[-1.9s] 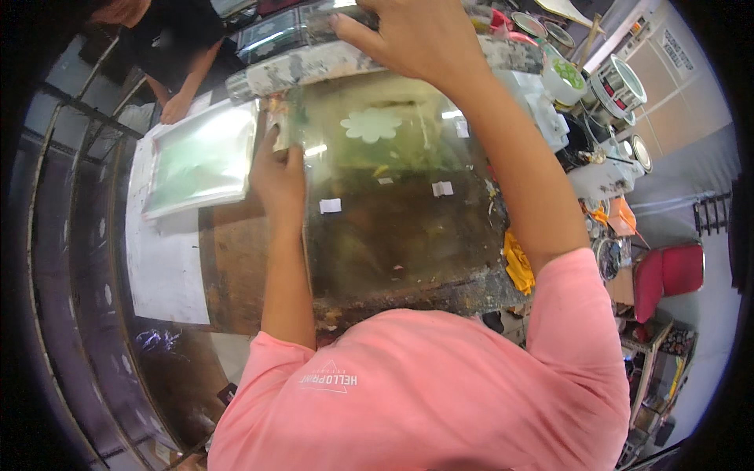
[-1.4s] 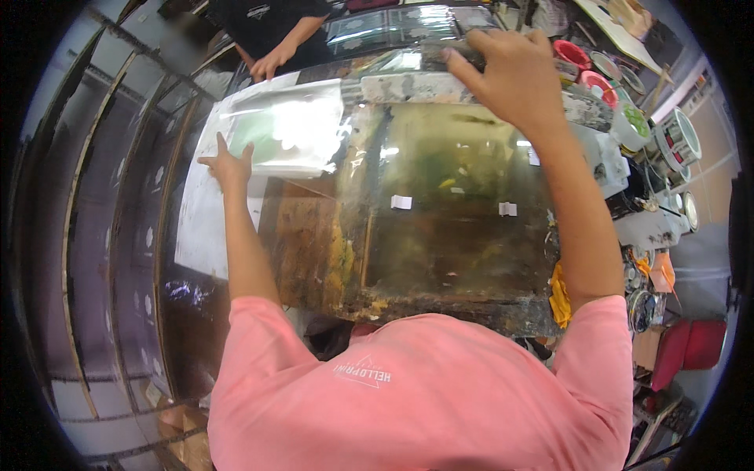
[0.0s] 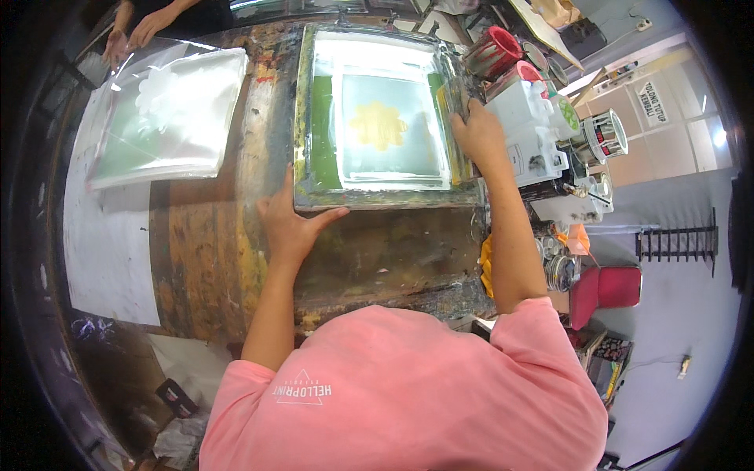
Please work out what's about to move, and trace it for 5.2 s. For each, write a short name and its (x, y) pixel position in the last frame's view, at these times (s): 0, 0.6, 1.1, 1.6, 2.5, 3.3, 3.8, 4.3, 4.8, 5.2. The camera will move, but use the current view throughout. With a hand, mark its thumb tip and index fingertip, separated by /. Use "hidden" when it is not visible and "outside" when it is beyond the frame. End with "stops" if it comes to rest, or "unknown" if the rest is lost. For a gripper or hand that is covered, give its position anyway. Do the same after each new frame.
wooden squeegee with yellow blade: (452, 127) (446, 122) (432, 84) (394, 76) (372, 93) (354, 93) (358, 55) (361, 66) (372, 46) (369, 75)
right hand: (452, 115)/(469, 112) (440, 115)/(455, 111) (422, 79)/(433, 70) (400, 80)/(395, 65) (387, 94)/(378, 93) (367, 98)/(356, 96) (369, 58)/(356, 47) (371, 65)/(359, 51) (383, 54)/(375, 33) (378, 75)/(366, 65)

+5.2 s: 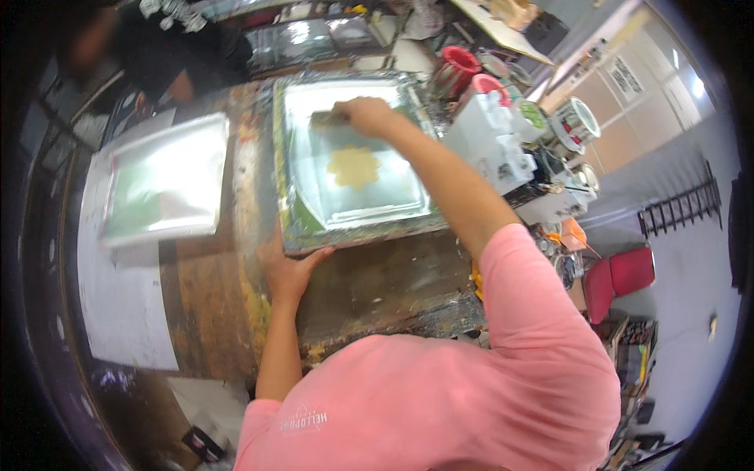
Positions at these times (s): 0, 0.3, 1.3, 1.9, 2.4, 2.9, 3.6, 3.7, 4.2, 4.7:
wooden squeegee with yellow blade: (341, 120) (343, 123) (608, 102) (581, 112) (592, 120) stops
small orange rag: (526, 261) (526, 261) (526, 261) (526, 261) (526, 261) (526, 261) (517, 259) (522, 259) (423, 193) (393, 212)
left hand: (328, 253)/(276, 220) (325, 250)/(277, 217) (313, 244)/(275, 218) (304, 245)/(266, 222) (310, 244)/(275, 221) (303, 239)/(268, 219) (305, 245)/(266, 224) (312, 246)/(271, 222) (314, 248)/(275, 221) (324, 256)/(274, 220)
right hand: (348, 118)/(337, 111) (350, 120)/(337, 113) (600, 80)/(601, 70) (578, 96)/(576, 92) (585, 84)/(588, 101) (694, 187)/(682, 175) (522, 265)/(521, 260) (525, 262)/(525, 257) (441, 199)/(435, 190) (409, 206)/(403, 211)

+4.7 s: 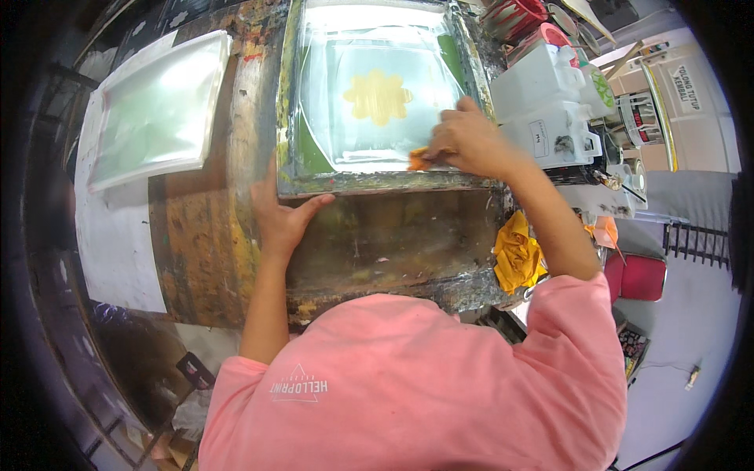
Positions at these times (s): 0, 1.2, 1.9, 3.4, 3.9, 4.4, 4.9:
screen printing frame with flower stencil: (379, 91) (379, 88) (384, 86) (387, 86) (392, 75) outside outside
small orange rag: (419, 158) (436, 155) (435, 154) (567, 259) (567, 259) (567, 259) hidden
left hand: (330, 198)/(275, 152) (328, 195)/(272, 151) (323, 188)/(272, 150) (313, 176)/(266, 146) (314, 170)/(275, 134) outside outside
right hand: (439, 154)/(432, 158) (449, 151)/(447, 159) (451, 150)/(446, 157) (519, 237)/(523, 220) (505, 239)/(508, 222) (501, 202)/(507, 174) (549, 245)/(551, 220)

